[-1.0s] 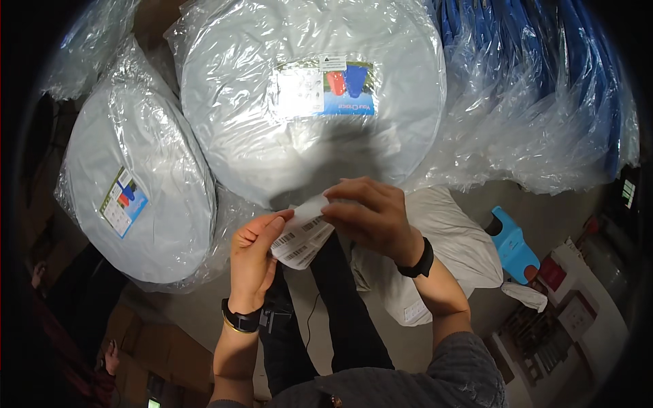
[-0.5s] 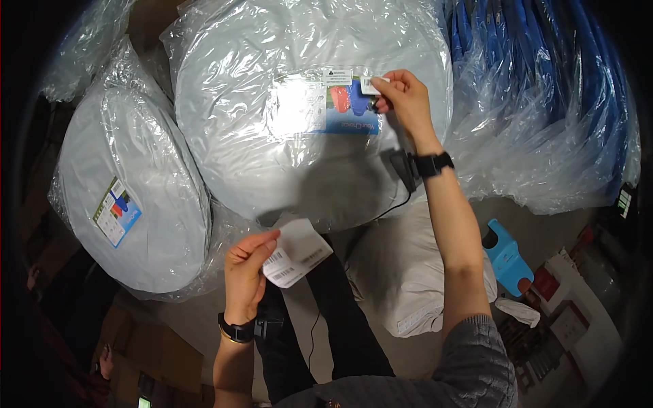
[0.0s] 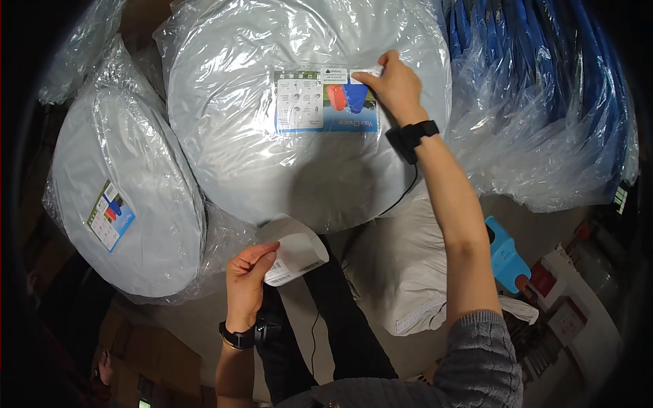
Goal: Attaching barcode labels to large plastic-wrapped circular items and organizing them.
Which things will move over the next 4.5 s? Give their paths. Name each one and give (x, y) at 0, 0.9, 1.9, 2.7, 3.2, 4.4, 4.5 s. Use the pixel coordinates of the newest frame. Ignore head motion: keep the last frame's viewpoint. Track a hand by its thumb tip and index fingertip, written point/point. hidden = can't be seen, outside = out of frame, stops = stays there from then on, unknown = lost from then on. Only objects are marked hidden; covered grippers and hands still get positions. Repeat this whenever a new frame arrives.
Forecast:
sheet of barcode labels: (294, 253) (257, 258) (135, 285) (149, 313) hidden (155, 285) (156, 284)
plastic-wrapped gray disc: (309, 105) (361, 132) (119, 202) (130, 223) (138, 247) (123, 208) (124, 208)
small barcode sticker: (365, 74) (412, 169) (122, 153) (120, 196) hidden (122, 169) (123, 169)
left hand: (274, 257)/(275, 243) (237, 212)/(237, 210) (108, 278)/(108, 277) (124, 297)/(126, 292) (154, 306)/(154, 297) (109, 285)/(110, 275) (110, 284)/(111, 274)
right hand: (361, 77)/(382, 65) (497, 260)/(502, 245) (202, 147)/(221, 137) (207, 167)/(227, 156) (168, 277)/(170, 255) (148, 170)/(172, 142) (154, 165)/(180, 135)

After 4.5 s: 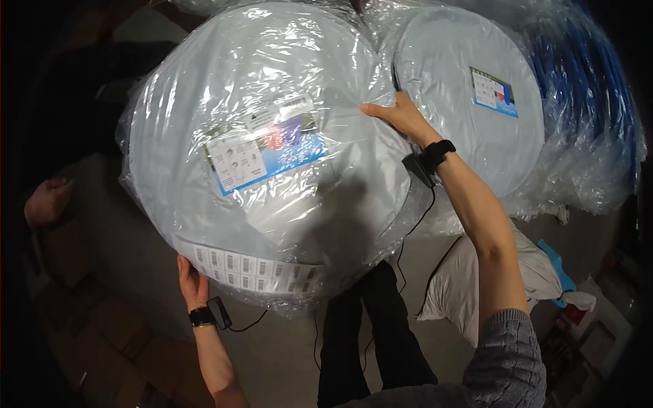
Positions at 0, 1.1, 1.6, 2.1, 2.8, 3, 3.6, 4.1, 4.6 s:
sheet of barcode labels: (252, 270) (286, 296) (306, 276) (304, 242) (303, 289) (299, 289) (252, 246) (301, 370) outside
plastic-wrapped gray disc: (269, 153) (328, 206) (367, 184) (380, 180) (352, 211) (350, 210) (334, 205) (335, 290) (184, 375)
small barcode sticker: (295, 106) (419, 188) (445, 185) (443, 176) (425, 211) (418, 210) (410, 197) (301, 303) (194, 383)
left hand: (179, 258)/(183, 247) (226, 245)/(225, 241) (269, 240)/(267, 239) (271, 180)/(273, 179) (261, 247)/(258, 246) (257, 239)/(256, 240) (211, 191)/(211, 195) (243, 333)/(247, 326) outside
right hand: (366, 109)/(380, 98) (472, 217)/(461, 212) (486, 218)/(483, 217) (499, 197)/(489, 197) (475, 213)/(477, 204) (469, 219)/(470, 210) (467, 195)/(448, 195) (491, 276)/(486, 250) (216, 340)/(224, 323)

